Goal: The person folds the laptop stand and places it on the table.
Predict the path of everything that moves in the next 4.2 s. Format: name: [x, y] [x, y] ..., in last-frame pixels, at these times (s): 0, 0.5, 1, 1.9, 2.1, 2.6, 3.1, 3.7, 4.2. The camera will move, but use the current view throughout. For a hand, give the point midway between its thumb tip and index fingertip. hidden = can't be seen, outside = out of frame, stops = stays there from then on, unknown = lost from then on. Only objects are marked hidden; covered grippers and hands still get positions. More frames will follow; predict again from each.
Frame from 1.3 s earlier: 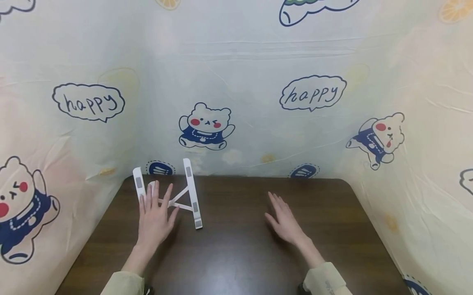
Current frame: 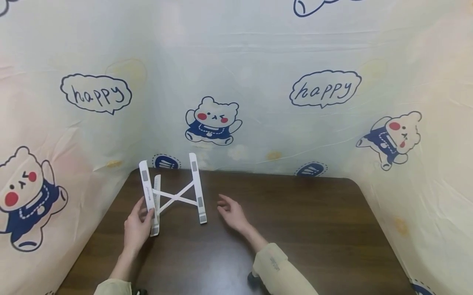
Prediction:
left hand: [140, 204] [141, 206] [144, 211] [140, 197] [141, 197] [142, 197] [143, 197] [147, 198] [149, 198]
right hand: [211, 202] [199, 208] [195, 211] [192, 184] [192, 186] [192, 187] [194, 186] [197, 188] [199, 190]

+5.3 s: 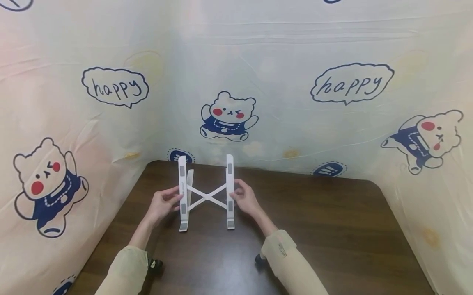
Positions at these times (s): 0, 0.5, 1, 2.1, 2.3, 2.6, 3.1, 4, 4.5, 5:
white folding laptop stand: [207, 196] [214, 197] [223, 198] [237, 199] [239, 200] [242, 200] [246, 200] [252, 200] [255, 200] [256, 198]
left hand: [175, 192] [182, 192] [191, 190] [205, 190] [207, 190] [210, 191] [215, 190] [222, 190] [224, 189] [226, 188]
right hand: [224, 188] [231, 190] [240, 193] [254, 195] [256, 195] [259, 195] [264, 196] [271, 196] stops

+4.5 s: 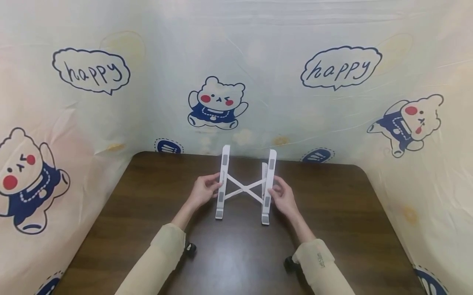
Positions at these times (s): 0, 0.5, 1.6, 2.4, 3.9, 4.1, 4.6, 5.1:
left hand: [214, 179] [216, 178] [221, 179] [228, 179] [241, 183] stops
right hand: [264, 184] [263, 184] [262, 183] [261, 182] [250, 183] stops

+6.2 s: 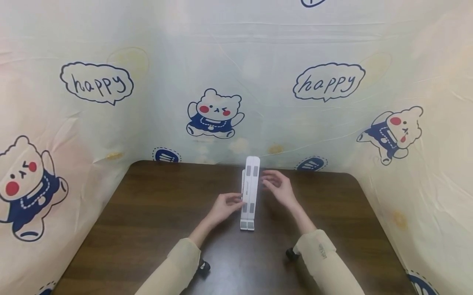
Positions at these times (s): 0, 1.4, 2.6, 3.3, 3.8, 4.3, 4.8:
right hand: [257, 177] [252, 167] [258, 168] [262, 169] stops

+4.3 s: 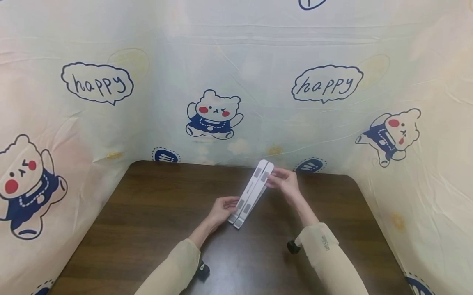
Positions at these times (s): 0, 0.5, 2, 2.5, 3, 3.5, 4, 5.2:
left hand: [232, 205] [231, 202] [228, 195] [222, 196] [215, 201] [216, 203] [217, 206] [216, 200]
right hand: [261, 173] [261, 173] [260, 176] [262, 174] [269, 166] [269, 164] [263, 164] [267, 169]

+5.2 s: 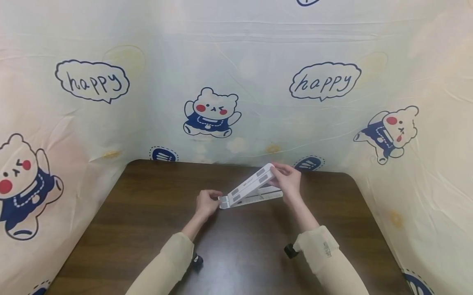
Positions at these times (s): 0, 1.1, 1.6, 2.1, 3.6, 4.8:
left hand: [215, 198] [213, 190] [213, 184] [214, 181] [218, 182] [222, 199]
right hand: [265, 167] [265, 169] [266, 169] [264, 172] [267, 178] [272, 214]

